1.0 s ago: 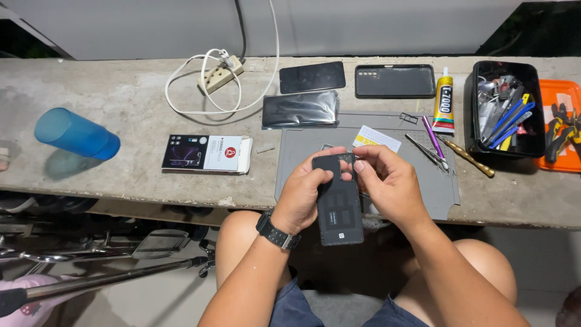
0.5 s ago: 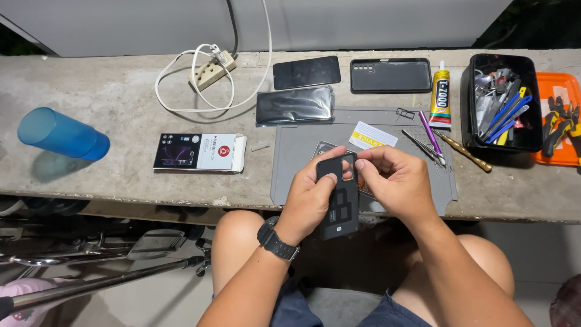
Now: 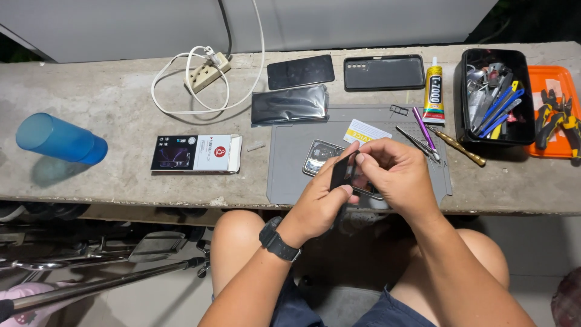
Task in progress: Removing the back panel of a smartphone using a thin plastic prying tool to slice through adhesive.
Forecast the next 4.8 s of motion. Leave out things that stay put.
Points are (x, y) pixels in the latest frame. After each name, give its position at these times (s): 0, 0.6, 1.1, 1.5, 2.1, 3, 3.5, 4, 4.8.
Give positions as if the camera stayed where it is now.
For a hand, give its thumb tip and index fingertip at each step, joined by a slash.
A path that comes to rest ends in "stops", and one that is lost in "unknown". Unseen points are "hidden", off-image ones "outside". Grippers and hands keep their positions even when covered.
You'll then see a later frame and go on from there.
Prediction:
black smartphone back panel: (341, 186) (347, 182) (336, 209) (331, 206) (332, 209) (305, 213) (308, 212) (306, 124) (310, 131)
left hand: (350, 192)/(358, 146) (347, 198)/(352, 147) (342, 195)/(360, 163) (339, 190)/(361, 171) (347, 198)/(359, 197) (315, 168)/(334, 191) (318, 167)/(333, 194) (292, 172)/(326, 156) (321, 164)/(324, 181)
right hand: (359, 157)/(354, 154) (359, 163)/(358, 164) (387, 151)/(381, 157) (360, 160)/(355, 161) (359, 164)/(362, 168) (353, 177)/(356, 181) (352, 172)/(354, 179) (340, 174)/(342, 177) (336, 184)/(337, 189)

